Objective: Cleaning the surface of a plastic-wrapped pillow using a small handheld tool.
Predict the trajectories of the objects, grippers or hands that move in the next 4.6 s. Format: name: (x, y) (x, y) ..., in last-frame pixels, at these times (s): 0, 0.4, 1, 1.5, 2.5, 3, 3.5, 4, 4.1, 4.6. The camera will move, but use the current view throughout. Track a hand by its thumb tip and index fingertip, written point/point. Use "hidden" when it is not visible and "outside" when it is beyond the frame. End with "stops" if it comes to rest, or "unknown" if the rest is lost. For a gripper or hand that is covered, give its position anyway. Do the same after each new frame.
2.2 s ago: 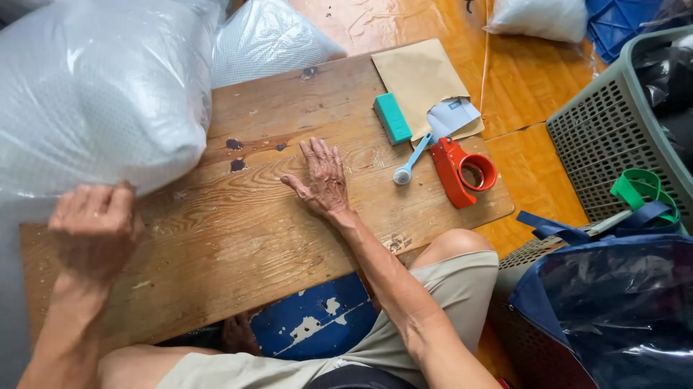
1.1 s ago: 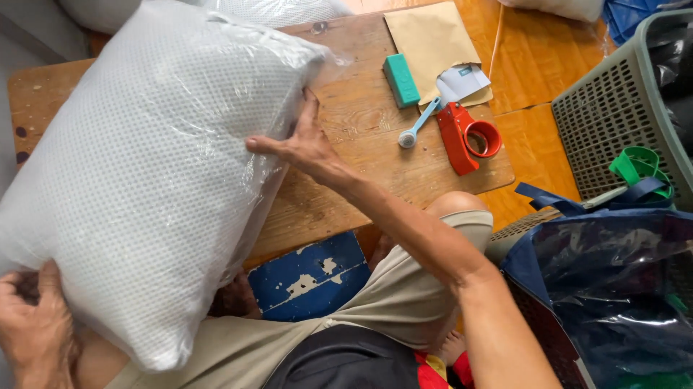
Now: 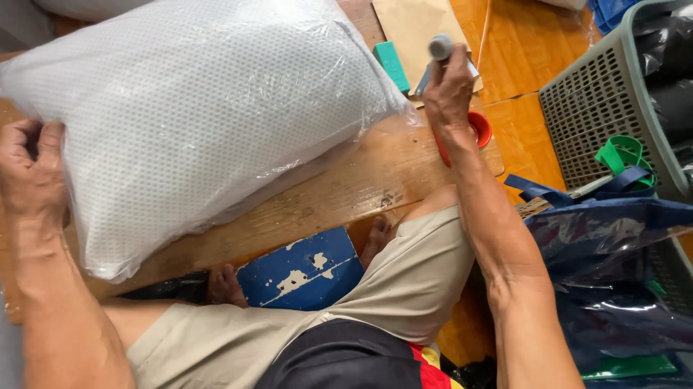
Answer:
plastic-wrapped white pillow: (206, 124) (212, 111) (199, 118) stops
teal block brush: (391, 67) (391, 67) (393, 14) (383, 70) outside (283, 18) (242, 26) (374, 29) (373, 56) (191, 112)
left hand: (55, 120)/(51, 121) (101, 121)/(56, 103) (77, 66)/outside (177, 109)/(77, 26) (237, 204)/(167, 144) (237, 198)/(168, 137) (236, 186)/(163, 123) (232, 182)/(163, 116) (231, 182)/(162, 116) (216, 171)/(155, 108)
right hand: (437, 59)/(443, 59) (443, 70)/(451, 69) (379, 24)/(395, 15) (381, 80)/(395, 67) outside (294, 50)/(287, 14) (253, 58)/(244, 13) (370, 49)/(376, 41) (379, 57)/(380, 69) (219, 128)/(198, 98)

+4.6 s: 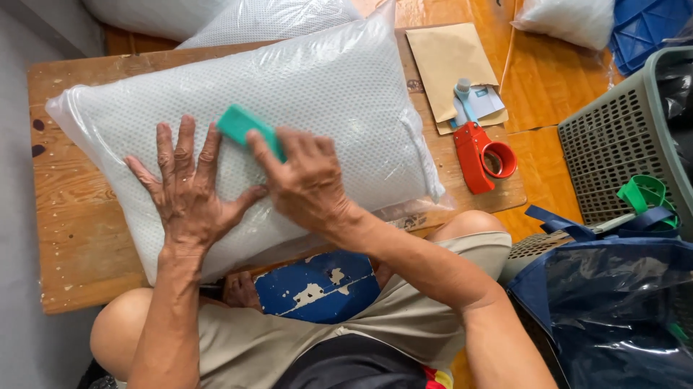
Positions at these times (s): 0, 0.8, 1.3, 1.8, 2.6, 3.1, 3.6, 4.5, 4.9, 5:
teal block brush: (251, 133) (262, 125) (420, 119) (277, 161) (412, 111) (425, 113) (307, 157) (276, 194) (430, 148) (449, 151)
left hand: (266, 187)/(220, 127) (260, 168)/(218, 104) (261, 166)/(220, 103) (268, 204)/(229, 124) (261, 191)/(223, 112) (251, 189)/(217, 110) (254, 205)/(219, 108) (246, 198)/(215, 107) (249, 202)/(214, 105) (248, 204)/(213, 105)
right hand: (276, 149)/(262, 122) (278, 138)/(269, 113) (418, 119)/(420, 106) (297, 174)/(288, 152) (399, 135)/(426, 107) (415, 132)/(426, 110) (318, 185)/(321, 160) (299, 211)/(310, 179) (415, 167)/(442, 149) (446, 161)/(462, 149)

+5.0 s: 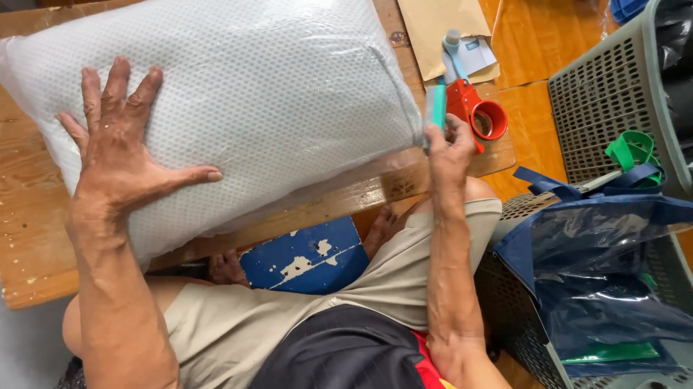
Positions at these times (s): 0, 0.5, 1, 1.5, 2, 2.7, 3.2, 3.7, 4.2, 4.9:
plastic-wrapped white pillow: (222, 111) (222, 111) (222, 111) (222, 111) (216, 105) (202, 111) (206, 116) stops
teal block brush: (435, 113) (418, 114) (237, 209) (479, 125) (111, 297) (72, 266) (67, 126) outside (83, 13) (10, 22)
left hand: (213, 185)/(154, 70) (220, 188)/(162, 73) (217, 187)/(156, 75) (168, 169)/(96, 62) outside/(44, 144) outside/(32, 141) outside/(25, 138) outside/(17, 135) (46, 130)/outside (94, 139)/(15, 133)
right hand: (432, 125)/(449, 111) (420, 127)/(436, 98) (256, 215)/(262, 186) (450, 133)/(502, 119) (153, 290)/(119, 269) (122, 257)/(76, 242) (126, 147)/(94, 115) outside (122, 39)/(91, 0) (54, 49)/(35, 36)

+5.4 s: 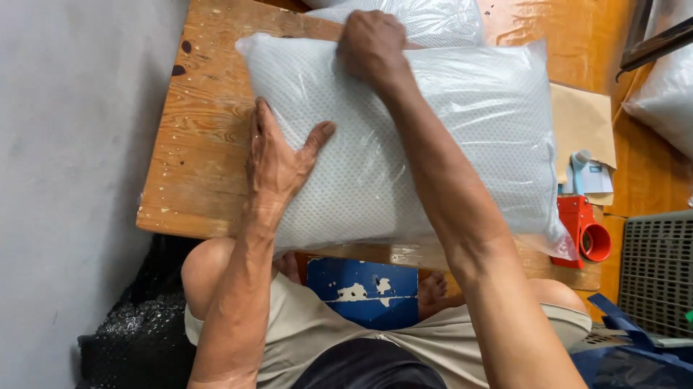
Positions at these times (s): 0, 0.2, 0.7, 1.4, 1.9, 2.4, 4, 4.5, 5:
teal block brush: (298, 18) (290, 15) (247, 158) (565, 226) (367, 234) (596, 206) (646, 107) (598, 81) (563, 62)
left hand: (328, 124)/(255, 99) (336, 128)/(260, 98) (181, 106)/(161, 72) (336, 123)/(270, 82) (339, 113)/(274, 82) (345, 118)/(278, 77) (413, 191)/(356, 121) (403, 187)/(363, 133) (414, 187)/(356, 121)
right hand: (359, 40)/(363, 40) (306, 21)/(314, 27) (272, 166)/(271, 162) (532, 230)/(578, 229) (376, 237)/(376, 226) (574, 207)/(596, 195) (630, 118)/(643, 115) (252, 38)/(257, 36) (585, 81)/(602, 73)

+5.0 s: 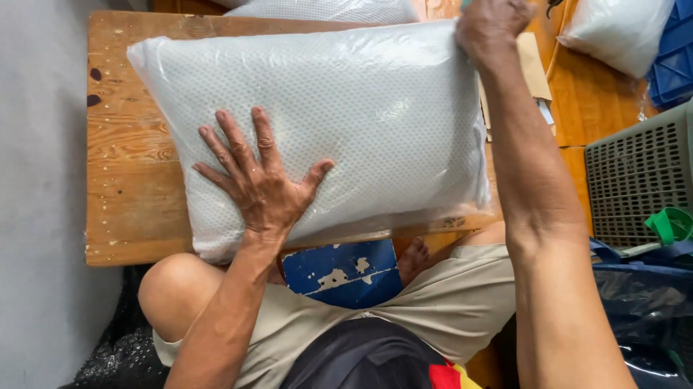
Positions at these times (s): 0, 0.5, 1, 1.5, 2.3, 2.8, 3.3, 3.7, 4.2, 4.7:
plastic-wrapped white pillow: (319, 137) (319, 137) (338, 115) (368, 146) (351, 136) stops
teal block brush: (466, 5) (498, 148) (498, 49) (526, 144) (458, 81) (503, 54) (458, 59) (498, 52) (447, 40) (431, 1)
left hand: (333, 160)/(256, 108) (306, 139)/(236, 88) (151, 22)/(200, 15) (162, 209)/(212, 200) (368, 215)/(340, 124) (364, 143)/(309, 43) (355, 156)/(292, 71) (360, 158)/(291, 72) (360, 165)/(286, 79) (364, 165)/(288, 79)
right hand: (490, 19)/(504, 7) (502, 138)/(499, 133) (506, 19)/(483, 40) (523, 134)/(512, 129) (444, 97)/(465, 61) (489, 70)/(521, 38) (457, 72)/(462, 42) (489, 68)/(507, 41) (453, 66)/(456, 49) (424, 17)/outside

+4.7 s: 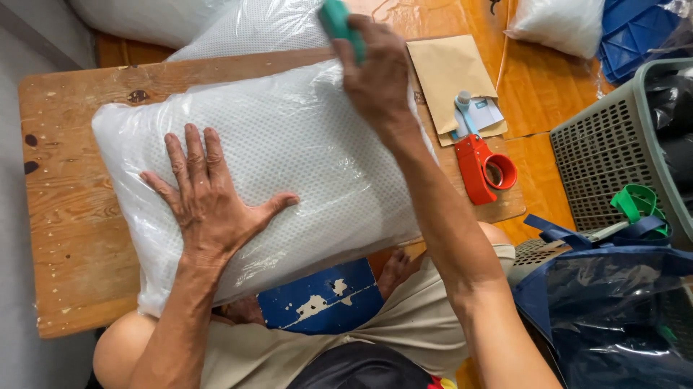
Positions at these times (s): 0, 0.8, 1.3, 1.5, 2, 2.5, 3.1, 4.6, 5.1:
teal block brush: (341, 28) (216, 73) (417, 68) (417, 21) (404, 11) (293, 69) (276, 118) (425, 95) (388, 123)
left hand: (298, 199)/(205, 126) (299, 206)/(203, 134) (299, 207)/(206, 137) (299, 205)/(206, 134) (299, 204)/(204, 133) (297, 206)/(206, 134) (274, 180)/(189, 128) (282, 160)/(207, 93) (278, 215)/(230, 120)
right hand: (337, 44)/(344, 26) (244, 76)/(246, 77) (422, 72)/(425, 65) (415, 48)/(421, 21) (401, 15)/(402, 23) (312, 67)/(312, 72) (291, 137)/(291, 97) (418, 109)/(430, 94) (385, 143)/(395, 128)

